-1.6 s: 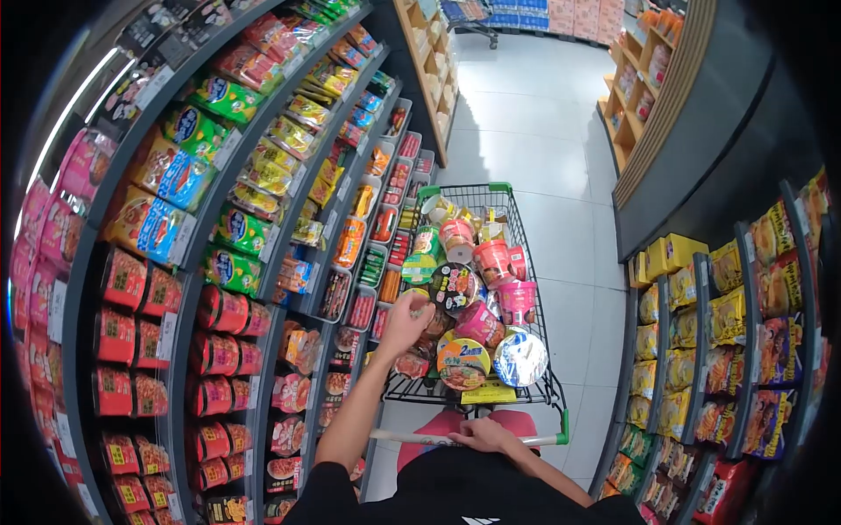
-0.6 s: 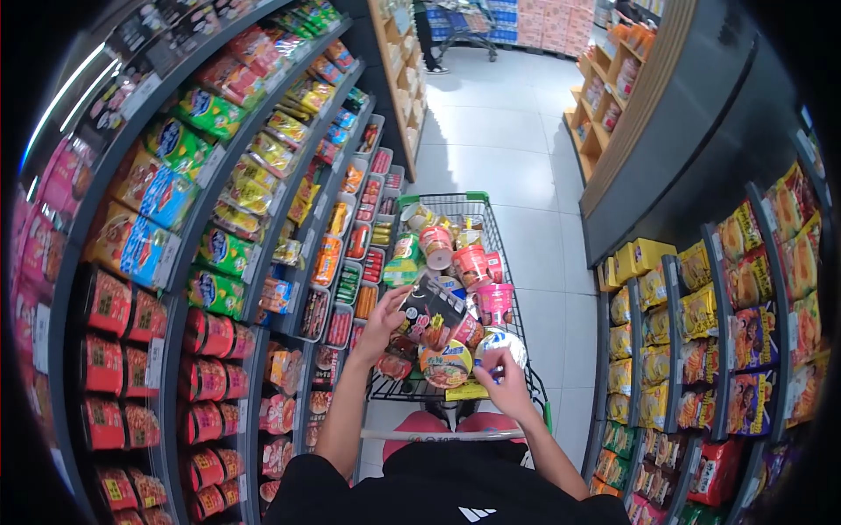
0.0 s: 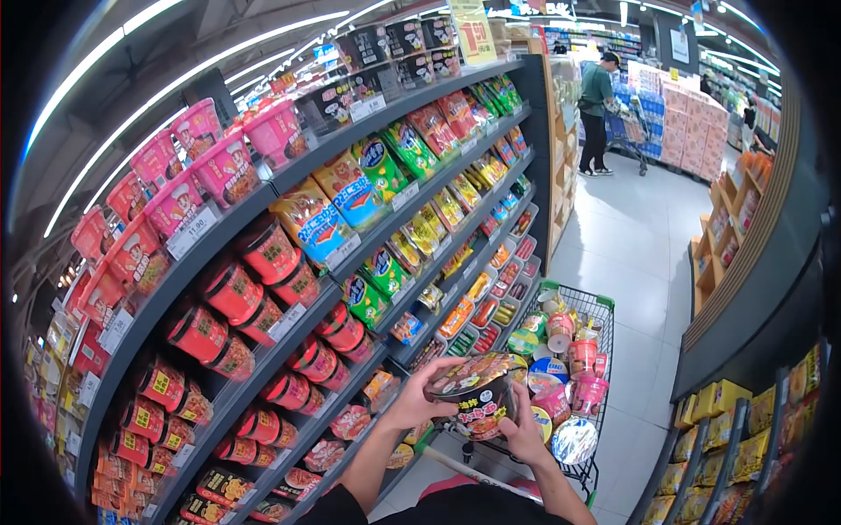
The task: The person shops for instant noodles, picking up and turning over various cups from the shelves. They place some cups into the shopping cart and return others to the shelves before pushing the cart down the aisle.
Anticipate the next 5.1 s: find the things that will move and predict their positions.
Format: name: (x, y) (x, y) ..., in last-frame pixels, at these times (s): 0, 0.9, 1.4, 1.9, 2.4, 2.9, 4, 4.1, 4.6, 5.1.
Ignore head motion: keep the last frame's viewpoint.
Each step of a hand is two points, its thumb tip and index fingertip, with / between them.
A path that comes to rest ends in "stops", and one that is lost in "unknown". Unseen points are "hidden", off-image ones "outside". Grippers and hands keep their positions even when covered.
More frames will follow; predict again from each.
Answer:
shopping cart with green corners: (552, 387) (552, 387) (552, 387) (546, 375) (554, 378) (561, 382) (565, 453) (565, 456) (566, 490) (559, 518)
black instant noodle bowl: (478, 392) (302, 53) (312, 67) (314, 63) (314, 63) (314, 63) hidden hidden hidden hidden
left hand: (461, 413)/(462, 357) (316, 32)/(268, 39) (327, 48)/(283, 55) (502, 245)/(487, 204) (454, 467)/(452, 443) (451, 472)/(444, 465) outside outside outside outside
right hand: (494, 419)/(505, 383) (552, 486)/(555, 483) (550, 484)/(554, 480) (544, 482)/(551, 482) (541, 509)/(552, 504) (553, 512)/(562, 510) outside outside outside outside/(646, 520)

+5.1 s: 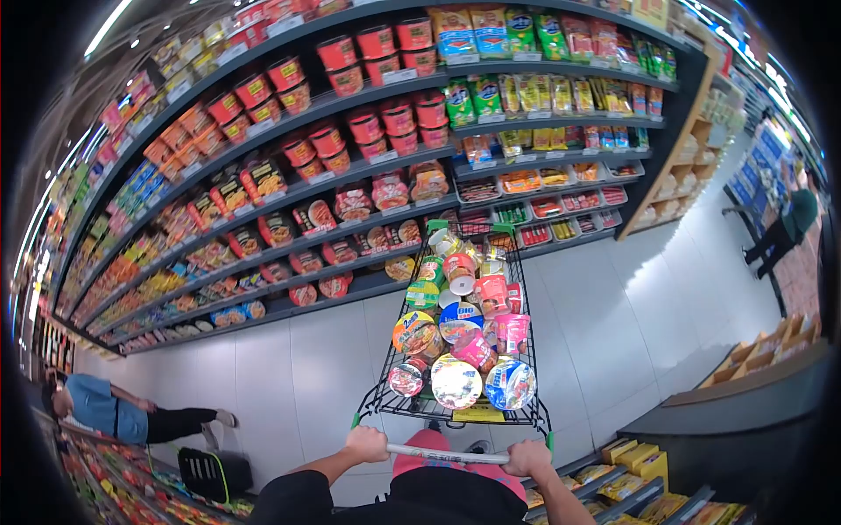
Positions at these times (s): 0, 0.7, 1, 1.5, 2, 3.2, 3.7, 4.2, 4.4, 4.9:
shopping cart with green corners: (463, 325) (419, 336) (400, 344) (372, 362) (323, 363) (211, 350) (181, 350) (155, 347) (146, 346) (129, 346)
left hand: (382, 452)/(374, 448) (414, 491)/(405, 491) (429, 496)/(419, 497) (449, 490)/(442, 492) (418, 459)/(414, 464) (257, 404)/(258, 410) (213, 397)/(214, 402) (178, 386)/(179, 390) (168, 383)/(169, 386) (146, 376)/(146, 379)
right hand: (505, 466)/(513, 458) (530, 448)/(534, 437) (530, 430)/(532, 419) (515, 388)/(516, 381) (440, 346)/(443, 338) (263, 315)/(265, 307) (215, 317)/(217, 311) (183, 319)/(185, 314) (170, 319)/(172, 314) (146, 320)/(148, 317)

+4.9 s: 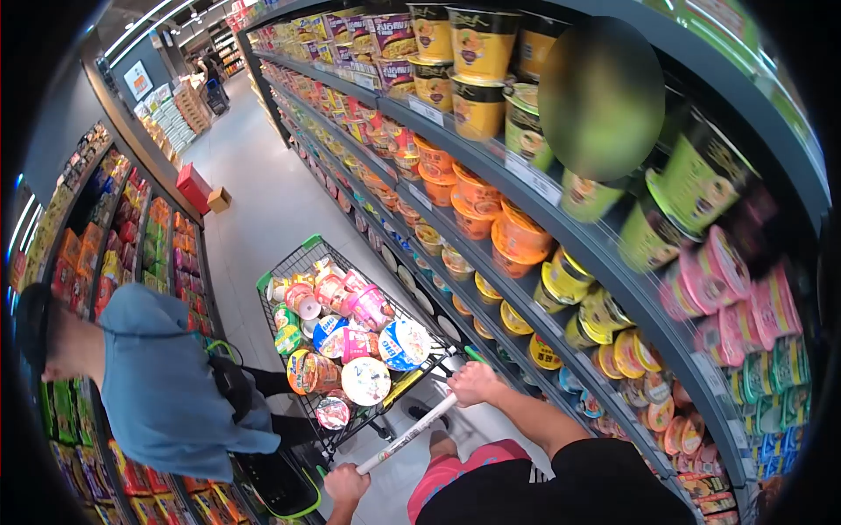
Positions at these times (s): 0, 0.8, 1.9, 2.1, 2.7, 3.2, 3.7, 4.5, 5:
shopping cart with green corners: (346, 339) (278, 233) (240, 175) (237, 168) (230, 148) (228, 140) stops
left hand: (361, 473)/(356, 473) (278, 341)/(274, 343) (230, 235)/(228, 239) (225, 224)/(223, 227) (213, 192)/(212, 195) (211, 175)/(210, 179) (206, 169)/(204, 171) (196, 164)/(195, 165) (188, 164)/(189, 164)
right hand: (453, 394)/(459, 387) (347, 264)/(358, 261) (284, 188)/(290, 186) (277, 181)/(282, 179) (258, 158)/(263, 157) (253, 149)/(256, 149) (245, 148)/(248, 146) (227, 156)/(230, 155) (209, 162)/(210, 161)

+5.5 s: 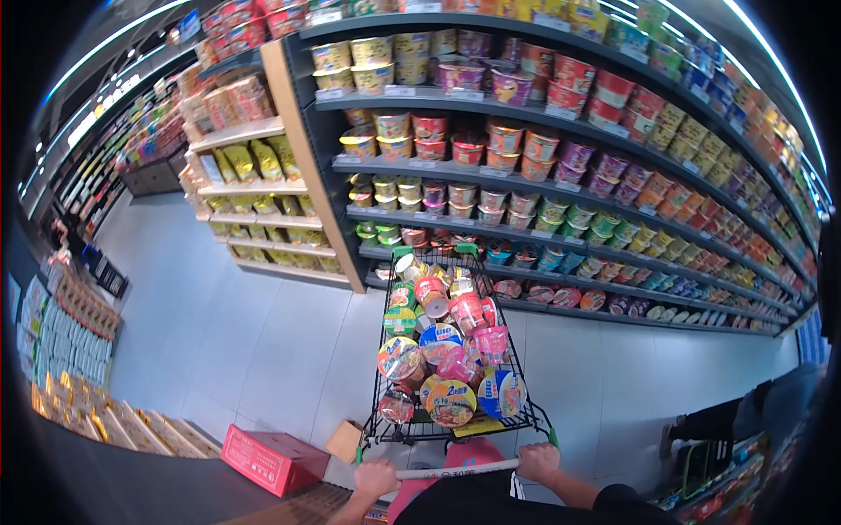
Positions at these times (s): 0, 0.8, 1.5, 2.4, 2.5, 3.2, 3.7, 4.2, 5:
shopping cart with green corners: (447, 346) (497, 355) (524, 340) (520, 319) (514, 318) (511, 311) (509, 309) (508, 308) (509, 292)
blue BIG instant noodle cup: (501, 392) (501, 392) (501, 392) (501, 392) (501, 392) (501, 392) (480, 327) (488, 317) (421, 230)
left hand: (394, 480)/(388, 474) (380, 439)/(377, 432) (401, 381)/(401, 376) (401, 317)/(402, 314) (396, 307)/(397, 304) (385, 296)/(387, 292) (385, 296)/(387, 293) (388, 298)/(391, 295) (406, 298)/(435, 254)
right hand: (519, 461)/(526, 459) (482, 498)/(489, 495) (466, 468)/(473, 473) (438, 421)/(439, 427) (424, 411)/(428, 417) (517, 352)/(540, 369) (475, 356)/(509, 367) (483, 355)/(523, 371) (436, 319)/(458, 331)

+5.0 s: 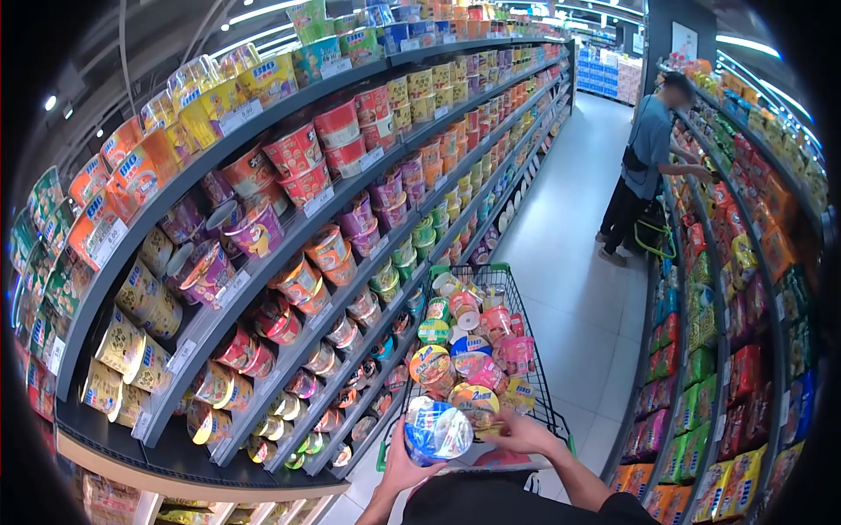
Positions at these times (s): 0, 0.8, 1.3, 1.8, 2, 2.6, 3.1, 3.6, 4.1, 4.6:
blue BIG instant noodle cup: (438, 433) (345, 376) (358, 381) (525, 402) (519, 405) (517, 393) stops
yellow and orange instant noodle cup: (474, 404) (474, 404) (474, 404) (474, 404) (474, 404) (462, 393) (403, 388) (350, 416) (355, 406) (331, 414)
left hand: (446, 465)/(405, 417) (360, 417)/(310, 375) (361, 413)/(330, 364) (528, 421)/(513, 378) (518, 424)/(512, 387) (477, 414)/(456, 375) (380, 406)/(349, 366) (358, 436)/(293, 400) (361, 437)/(310, 395) (356, 435)/(300, 407)
right hand: (484, 442)/(496, 423) (517, 474)/(531, 472) (500, 477)/(526, 474) (496, 478)/(525, 475) (499, 477)/(527, 475) (516, 443)/(520, 440) (425, 426)/(426, 363) (393, 418)/(375, 385) (414, 379)/(353, 415) (403, 436)/(402, 420)

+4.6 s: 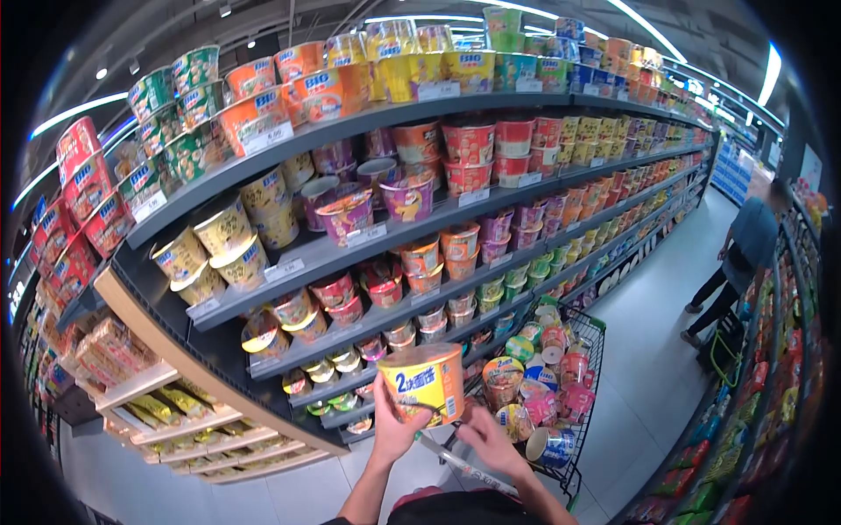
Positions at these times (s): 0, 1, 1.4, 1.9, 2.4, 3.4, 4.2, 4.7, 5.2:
shopping cart with green corners: (539, 387) (555, 379) (568, 370) (595, 361) (619, 339) (666, 290) (679, 268) (680, 261) (677, 258)
yellow and orange instant noodle cup: (423, 385) (468, 411) (494, 395) (530, 375) (569, 345) (634, 292) (653, 87) (626, 59) (619, 58)
left hand: (433, 412)/(389, 366) (479, 438)/(450, 401) (504, 422)/(477, 388) (541, 401)/(516, 368) (579, 367)/(557, 336) (646, 305)/(622, 285) (660, 102)/(649, 84) (639, 73)/(618, 56) (630, 70)/(607, 50)
right hand: (462, 432)/(466, 418) (535, 499)/(548, 502) (553, 483)/(568, 487) (581, 461)/(597, 467) (607, 430)/(624, 437) (674, 355)/(680, 358) (671, 308)/(668, 306) (667, 293)/(668, 294) (663, 286)/(664, 288)

